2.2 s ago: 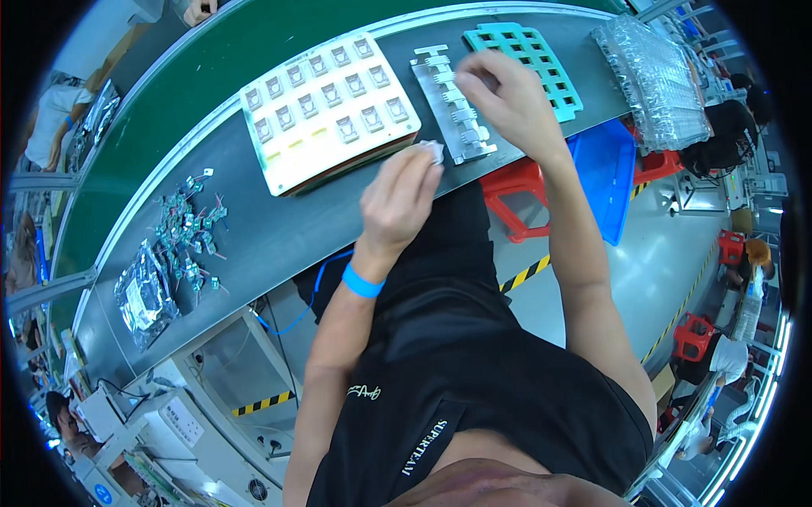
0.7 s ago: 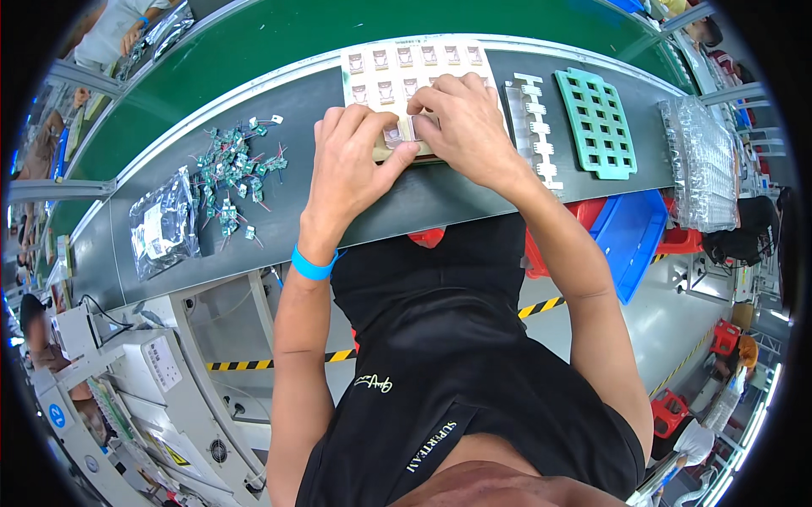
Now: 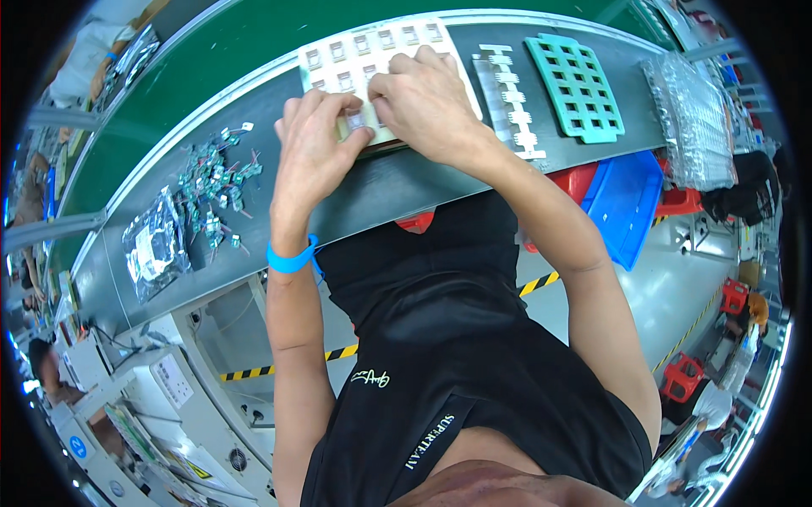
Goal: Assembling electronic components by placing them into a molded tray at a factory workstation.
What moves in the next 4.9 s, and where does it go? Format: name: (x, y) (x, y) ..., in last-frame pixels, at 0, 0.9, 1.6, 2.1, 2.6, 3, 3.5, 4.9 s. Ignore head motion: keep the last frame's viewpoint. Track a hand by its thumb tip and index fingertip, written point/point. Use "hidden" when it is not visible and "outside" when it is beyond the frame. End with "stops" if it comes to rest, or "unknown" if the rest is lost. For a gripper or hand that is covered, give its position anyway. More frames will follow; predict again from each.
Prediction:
teal grid cover plate: (574, 87) (574, 87) (574, 87) (574, 87) (574, 87) (574, 87) (574, 87) (424, 24)
clear plastic blister strip: (507, 101) (507, 101) (488, 83) (502, 85) (600, 79) (632, 94) stops
left hand: (365, 134)/(354, 111) (318, 150)/(311, 129) (343, 158)/(329, 126) (312, 159)/(296, 128) (309, 160)/(295, 129) (307, 162)/(289, 132) (312, 162)/(296, 131) (262, 40)/(288, 14)
right hand: (384, 98)/(381, 96) (428, 143)/(421, 116) (473, 121)/(496, 87) (489, 127)/(507, 87) (606, 99)/(616, 77) (630, 103)/(640, 88) (563, 165)/(577, 133) (564, 9)/(515, 9)

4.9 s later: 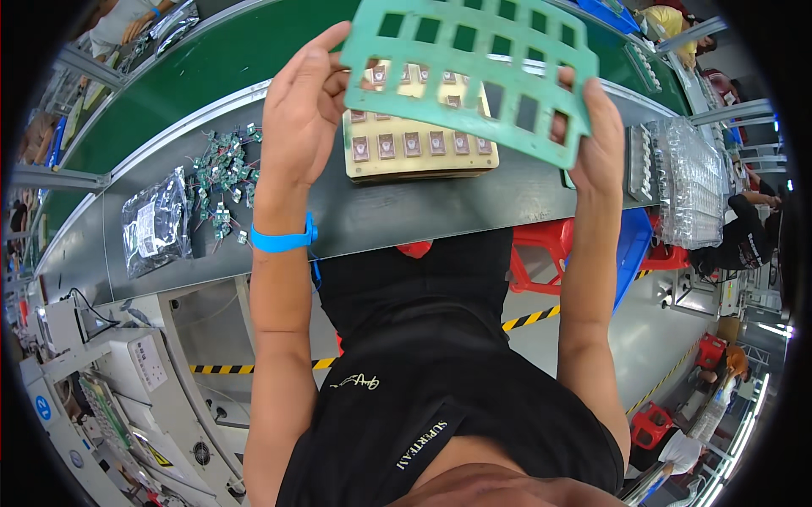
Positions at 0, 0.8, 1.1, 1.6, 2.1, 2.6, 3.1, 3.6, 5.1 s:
cream molded tray with red base: (419, 120) (419, 120) (419, 120) (419, 120) (419, 120) (419, 120) (419, 120) (416, 121) (280, 27)
teal grid cover plate: (467, 66) (412, 105) (412, 111) (415, 112) (418, 115) (417, 116) (418, 111) (429, 111) (267, 20)
left hand: (329, 49)/(354, 28) (334, 132)/(323, 107) (335, 139)/(324, 114) (326, 141)/(325, 116) (326, 144)/(328, 122) (327, 149)/(331, 128) (330, 143)/(339, 131) (336, 138)/(344, 143) (323, 111)/(318, 96)
right hand: (597, 81)/(554, 72) (494, 97)/(489, 89) (490, 101)/(486, 93) (497, 108)/(496, 92) (502, 112)/(499, 99) (501, 119)/(498, 108) (464, 173)/(464, 144) (490, 142)/(478, 132) outside/(355, 6)

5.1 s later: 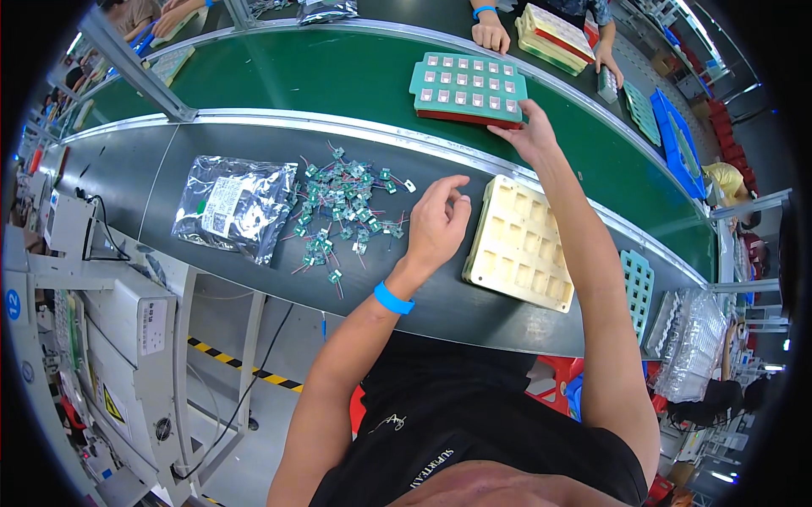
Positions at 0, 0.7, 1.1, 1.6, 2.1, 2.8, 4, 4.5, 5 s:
teal grid cover plate: (468, 87) (481, 98) stops
tiny loose component: (579, 175) (579, 175) (579, 175) (579, 175) (558, 160) (546, 155) (523, 143) (514, 145) hidden
left hand: (463, 199)/(464, 182) (468, 203)/(470, 193) (474, 177)/(480, 169) (470, 177)/(474, 172) (472, 180)/(479, 176) (473, 179)/(479, 174) (479, 180)/(486, 175) stops
right hand: (517, 97)/(509, 99) (604, 189)/(594, 184) (585, 225)/(583, 218) (574, 180)/(571, 174) (544, 161)/(543, 153) (534, 158)/(530, 150) (517, 146)/(515, 137) (510, 144)/(507, 136) (497, 134)/(499, 132)

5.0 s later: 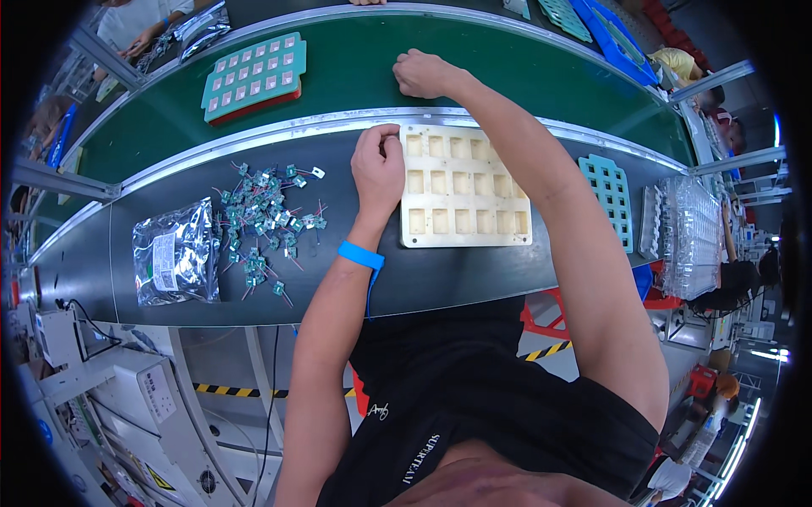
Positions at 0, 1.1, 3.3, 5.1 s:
left hand: (390, 138)/(396, 131) (390, 137)/(396, 130) (383, 135)/(388, 129) (367, 139)/(371, 134)
right hand: (403, 82)/(407, 79) (386, 86)/(384, 85) (493, 113)/(502, 112) (529, 120)/(525, 119)

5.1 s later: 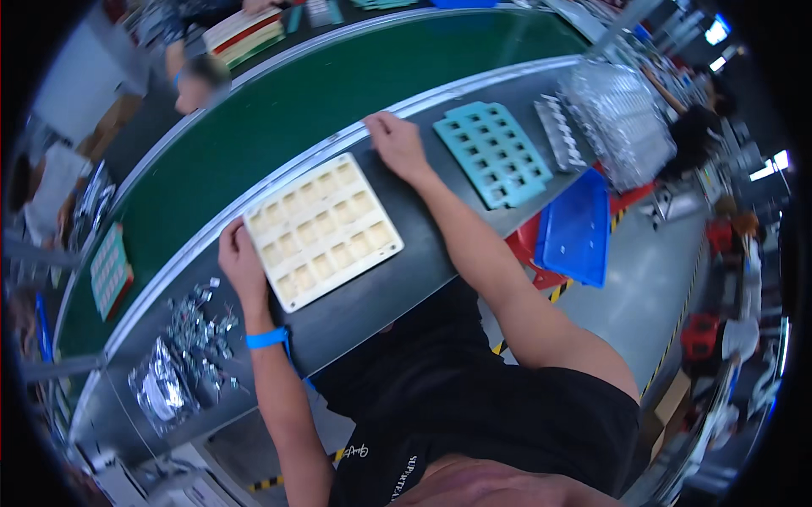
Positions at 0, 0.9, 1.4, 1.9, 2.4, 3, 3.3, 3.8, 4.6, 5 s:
left hand: (241, 227)/(245, 220) (253, 217)/(255, 211) stops
right hand: (369, 121)/(369, 121) (393, 117)/(387, 110) (393, 120)/(385, 114) (392, 121)/(384, 115) (393, 120)/(385, 115) (387, 122)/(386, 118) (384, 121)/(381, 115) (384, 122)/(379, 114) (386, 121)/(381, 114) (376, 129)/(371, 122)

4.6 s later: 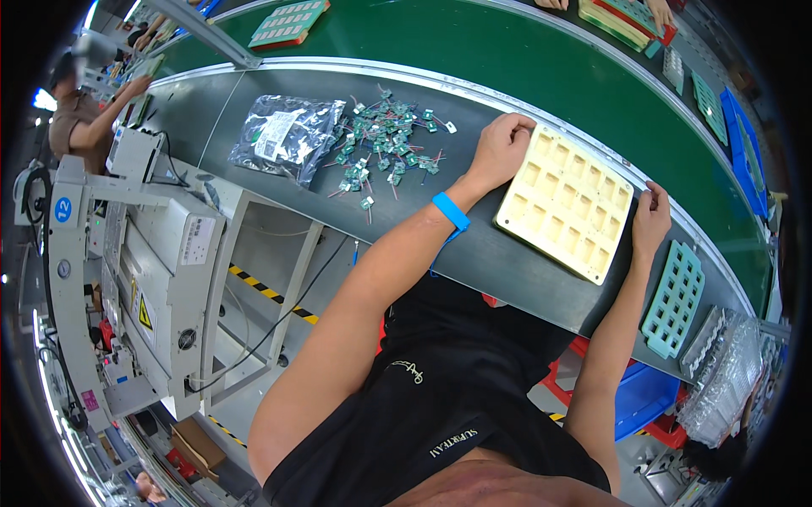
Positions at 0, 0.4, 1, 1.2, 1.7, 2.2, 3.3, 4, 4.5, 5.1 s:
silver anti-static bag: (287, 137) (287, 137) (287, 137) (287, 137) (281, 132) (221, 136) (248, 136) (227, 139) (226, 141) (294, 121)
left hand: (522, 130)/(527, 127) (508, 129)/(517, 125) (511, 128)/(514, 117) (400, 135)/(412, 113) (283, 166)/(281, 137) (204, 155)/(210, 158) (227, 144)/(227, 140) (214, 145)/(204, 143) (202, 150)/(199, 143) (304, 139)/(294, 118)

